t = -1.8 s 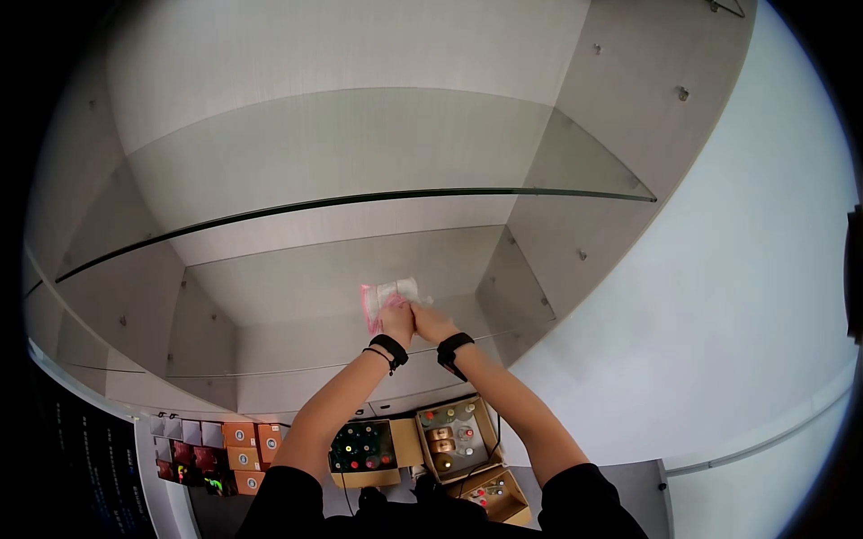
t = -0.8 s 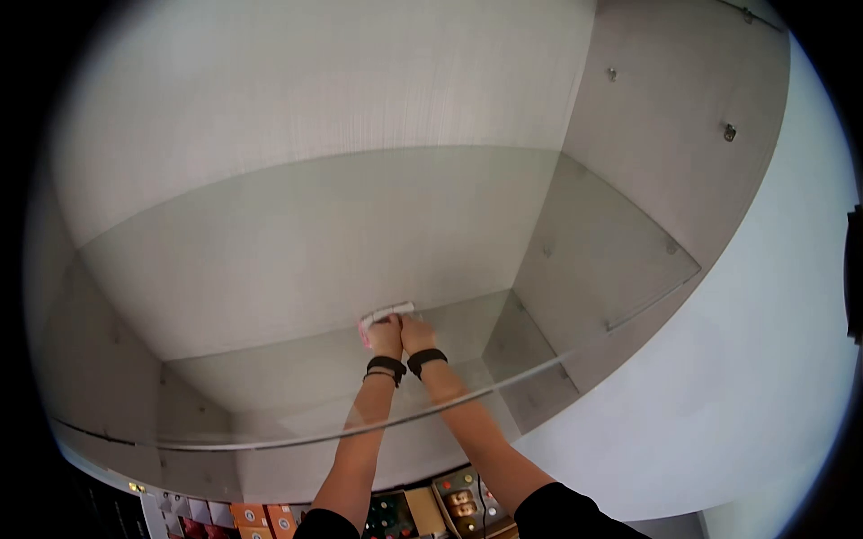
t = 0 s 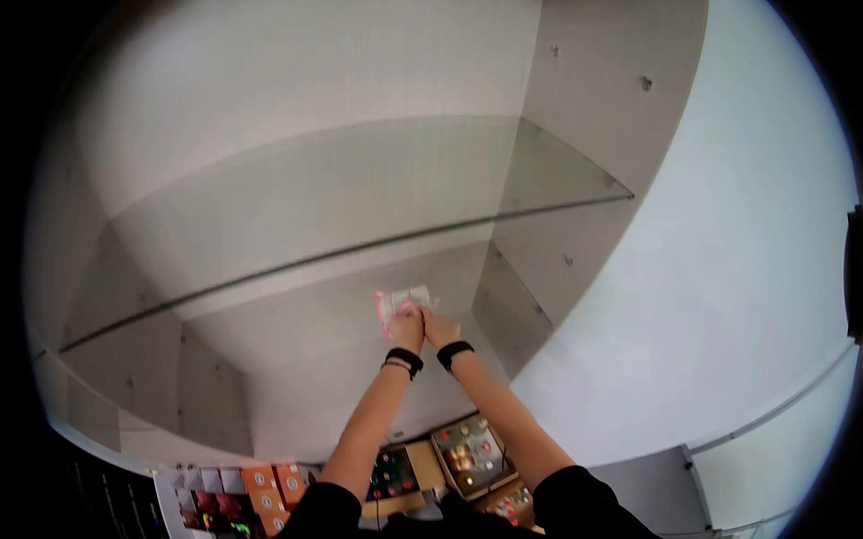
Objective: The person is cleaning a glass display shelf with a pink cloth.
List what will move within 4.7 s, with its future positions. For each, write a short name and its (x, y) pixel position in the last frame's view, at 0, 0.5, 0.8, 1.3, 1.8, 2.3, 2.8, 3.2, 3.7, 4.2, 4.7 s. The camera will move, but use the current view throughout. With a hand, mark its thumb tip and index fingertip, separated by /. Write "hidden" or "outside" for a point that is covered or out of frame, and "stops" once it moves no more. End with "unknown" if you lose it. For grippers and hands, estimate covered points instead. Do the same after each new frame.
pink and white cloth: (402, 306) (413, 347) (410, 321) (414, 326) (405, 280) (405, 260) (433, 288) (441, 345) (428, 300) (424, 256) (435, 273)
left hand: (413, 314)/(408, 306) (432, 358)/(428, 354) (429, 329)/(424, 324) (431, 339)/(429, 335) (418, 290)/(417, 292) (413, 267)/(411, 260) (444, 298)/(444, 295) (458, 357)/(455, 350) (443, 307)/(441, 306) (431, 260)/(426, 252) (449, 282)/(446, 277)
right hand: (426, 313)/(423, 307) (441, 364)/(441, 350) (439, 331)/(438, 323) (442, 345)/(438, 330) (431, 285)/(430, 285) (424, 261)/(425, 261) (455, 303)/(455, 294) (471, 362)/(465, 348) (456, 308)/(453, 300) (439, 253)/(438, 254) (457, 276)/(455, 274)

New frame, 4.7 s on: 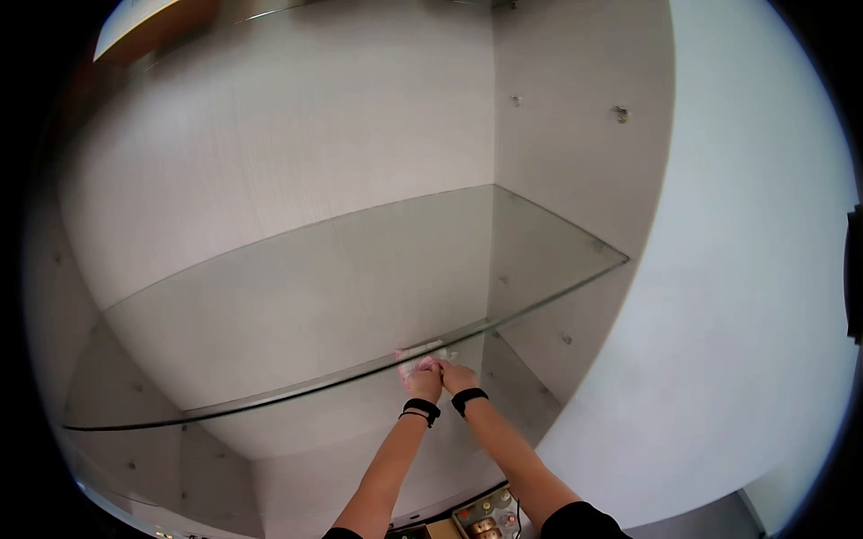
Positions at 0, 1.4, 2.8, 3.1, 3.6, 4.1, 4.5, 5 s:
pink and white cloth: (421, 362) (424, 351) (458, 417) (450, 380) (442, 338) (451, 354) (463, 397) (460, 401)
left hand: (435, 371)/(433, 366) (442, 355)/(440, 353) (480, 426)/(478, 423) (467, 386)/(465, 385) (453, 340)/(451, 332) (460, 360)/(461, 360) (475, 406)/(471, 399) (482, 408)/(481, 397)
right hand: (443, 364)/(442, 361) (452, 358)/(452, 352) (491, 426)/(487, 419) (482, 381)/(478, 379) (462, 332)/(463, 333) (477, 358)/(474, 356) (490, 407)/(488, 399) (490, 405)/(489, 400)

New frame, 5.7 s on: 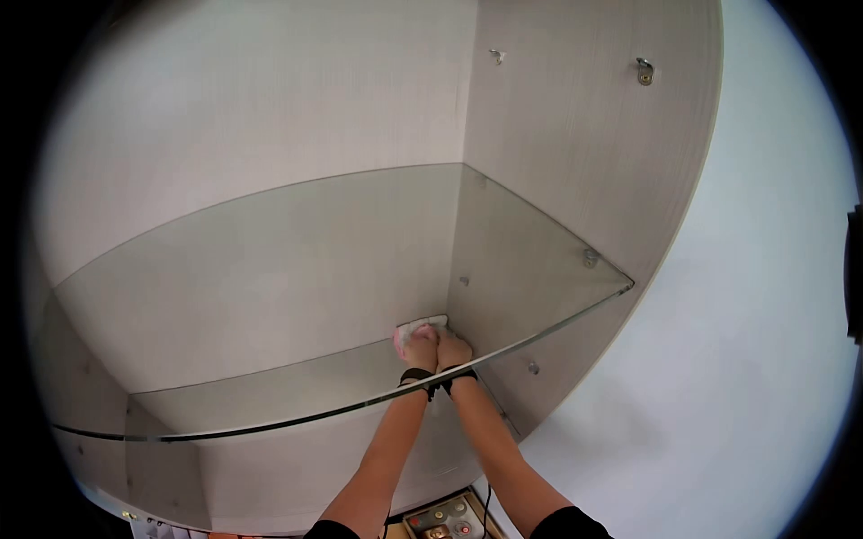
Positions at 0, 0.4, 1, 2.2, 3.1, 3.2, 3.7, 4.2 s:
pink and white cloth: (419, 333) (427, 330) (463, 392) (263, 457) (361, 414) (310, 422) (253, 434) (434, 388)
left hand: (427, 336)/(424, 330) (436, 340)/(433, 328) (470, 411)/(473, 399) (288, 471)/(271, 459) (368, 429)/(362, 418) (320, 432)/(313, 420) (272, 450)/(262, 438) (432, 407)/(427, 392)
right hand: (443, 333)/(442, 335) (445, 342)/(445, 334) (485, 417)/(486, 410) (283, 468)/(286, 461) (370, 442)/(371, 426) (317, 446)/(318, 431) (276, 452)/(268, 440) (444, 415)/(445, 404)

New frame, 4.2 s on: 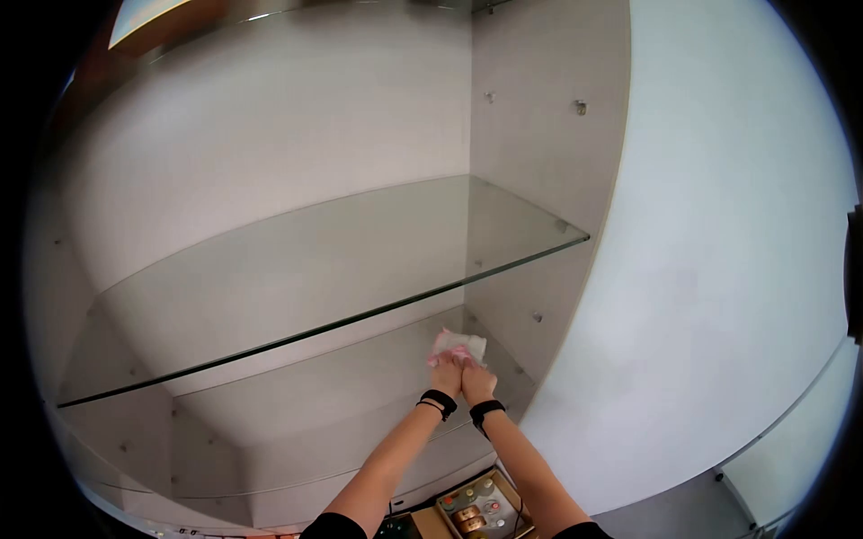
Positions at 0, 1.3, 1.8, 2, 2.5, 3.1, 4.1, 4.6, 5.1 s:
pink and white cloth: (458, 350) (345, 380) (454, 346) (410, 347) (286, 379) (426, 333) (207, 413) (187, 430) (297, 406)
left hand: (457, 367)/(452, 356) (359, 390)/(355, 393) (461, 360)/(458, 359) (416, 356)/(411, 352) (293, 389)/(288, 387) (430, 346)/(425, 346) (214, 424)/(213, 420) (199, 440)/(196, 438) (309, 416)/(308, 413)
right hand: (467, 369)/(467, 362) (363, 389)/(365, 392) (472, 364)/(470, 356) (430, 360)/(430, 352) (299, 386)/(301, 385) (440, 346)/(440, 343) (217, 421)/(216, 416) (198, 441)/(200, 437) (314, 433)/(318, 426)

